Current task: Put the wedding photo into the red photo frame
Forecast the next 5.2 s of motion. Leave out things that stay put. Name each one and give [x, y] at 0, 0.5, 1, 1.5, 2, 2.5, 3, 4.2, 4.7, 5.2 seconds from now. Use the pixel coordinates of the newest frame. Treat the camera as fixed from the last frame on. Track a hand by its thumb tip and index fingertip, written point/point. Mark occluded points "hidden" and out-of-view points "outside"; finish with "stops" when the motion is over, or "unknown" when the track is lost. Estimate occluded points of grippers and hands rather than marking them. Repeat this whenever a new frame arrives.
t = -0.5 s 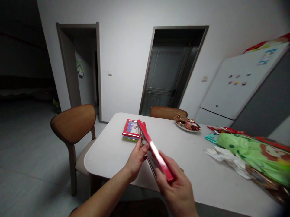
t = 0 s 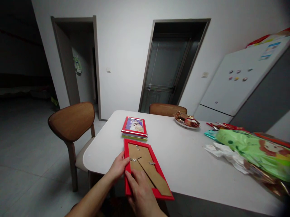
red photo frame: [145, 168] [138, 165] [138, 165] [135, 164] [136, 164] [136, 163] [139, 164] [145, 164] [144, 163] [141, 163]
wedding photo with bride in red dress: hidden hidden hidden hidden hidden hidden hidden [146, 163] [142, 158] [137, 156]
brown frame backing board: [145, 167] [139, 164] [138, 165] [137, 164] [137, 165] [138, 162] [139, 162] [103, 157] stops
left hand: [132, 157]/[133, 151] [124, 160]/[123, 148] [124, 164]/[122, 150] [124, 163]/[123, 151] [124, 164]/[122, 150] [125, 162]/[124, 149] [127, 160]/[125, 150] [115, 159]/[115, 148] [146, 177]/[153, 160] [138, 169]/[147, 158]
right hand: [135, 195]/[125, 171] [128, 184]/[124, 170] [143, 158]/[141, 158] [128, 153]/[127, 154] [135, 150]/[133, 146] [138, 176]/[135, 176] [144, 165]/[140, 155] [158, 162]/[155, 153] [155, 161]/[151, 155] [152, 160]/[151, 157]

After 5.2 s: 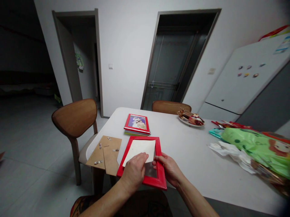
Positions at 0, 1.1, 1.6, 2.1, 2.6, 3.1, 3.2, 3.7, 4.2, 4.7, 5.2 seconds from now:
red photo frame: [144, 160] [152, 159] stops
wedding photo with bride in red dress: [140, 153] [127, 146] [131, 162] [135, 168] [138, 169] [143, 173] [144, 174] [142, 175] stops
left hand: [140, 166]/[150, 155] [125, 147]/[126, 143] [129, 161]/[128, 155] [129, 169]/[129, 162] [124, 167]/[126, 164] [136, 157]/[136, 156] [138, 153]/[137, 151] [138, 148]/[138, 147] [139, 149]/[138, 148] [136, 151]/[134, 143] [138, 149]/[136, 149]
right hand: [155, 157]/[154, 155] [166, 157]/[165, 150] [142, 150]/[144, 143] [139, 148]/[141, 151] [141, 145]/[145, 147] [140, 147]/[144, 148] [139, 148]/[143, 148] [138, 148]/[139, 149] [138, 148]/[140, 149] [137, 148]/[139, 148] [137, 147]/[137, 148]

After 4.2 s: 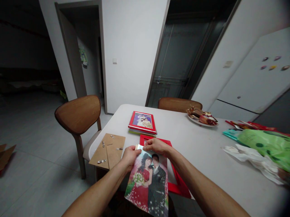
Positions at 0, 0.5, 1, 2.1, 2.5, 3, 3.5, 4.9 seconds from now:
wedding photo with bride in red dress: [149, 180] [147, 181] [147, 180] [146, 180] [146, 181] [145, 177] [147, 176] [145, 156]
left hand: [144, 150]/[143, 150] [141, 152]/[138, 144] [143, 151]/[141, 150] [142, 150]/[139, 151] [142, 150]/[140, 150] [142, 147]/[138, 149] [143, 152]/[141, 150] [136, 140]/[132, 136]
right hand: [143, 149]/[146, 150] [142, 149]/[144, 149] [142, 149]/[142, 149] [140, 148]/[144, 150] [140, 149]/[144, 149] [143, 146]/[145, 148] [143, 148]/[147, 149] [151, 155]/[148, 152]

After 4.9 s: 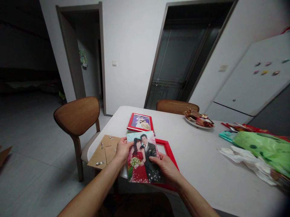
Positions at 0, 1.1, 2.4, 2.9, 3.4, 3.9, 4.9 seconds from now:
off-white paper sheet: hidden [140, 156] [146, 156] [150, 145] [147, 151] [165, 141] [188, 157]
left hand: [135, 141]/[131, 137] [136, 148]/[140, 145] [142, 155]/[144, 148] [138, 146]/[136, 142] [139, 146]/[138, 144] [132, 143]/[134, 143] [142, 149]/[143, 146]
right hand: [150, 156]/[147, 154] [147, 148]/[147, 139] [151, 149]/[146, 145] [155, 143]/[152, 139] [154, 145]/[150, 142] [172, 141]/[169, 140] [155, 151]/[149, 146]

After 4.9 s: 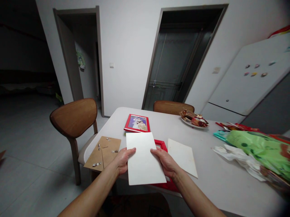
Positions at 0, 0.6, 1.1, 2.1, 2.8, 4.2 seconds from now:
wedding photo with bride in red dress: [144, 157] [144, 156] [144, 152] [144, 148] [149, 144] [149, 157]
left hand: [138, 149]/[140, 147] [138, 150]/[140, 143] [139, 152]/[141, 147] [138, 158]/[139, 151] [133, 154]/[137, 151] [125, 156]/[127, 146]
right hand: [151, 151]/[145, 146] [149, 147]/[145, 143] [150, 145]/[145, 142] [152, 143]/[147, 139] [157, 142]/[155, 140] [161, 147]/[158, 147]

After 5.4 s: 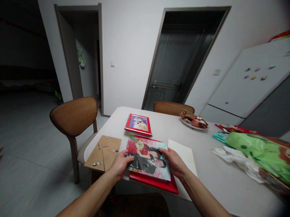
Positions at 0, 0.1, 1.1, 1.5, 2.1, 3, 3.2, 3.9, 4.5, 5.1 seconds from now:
wedding photo with bride in red dress: [147, 157] [148, 157] [149, 156] [150, 156] [150, 157] [146, 173] [148, 174] [147, 175] [143, 161] [142, 155]
left hand: [137, 158]/[136, 153] [137, 158]/[136, 153] [138, 158]/[137, 152] [139, 159]/[139, 154] [136, 154]/[134, 147] [144, 158]/[145, 155] [145, 159]/[146, 155] [145, 153]/[145, 150] [138, 143]/[135, 143] [136, 143]/[135, 138]

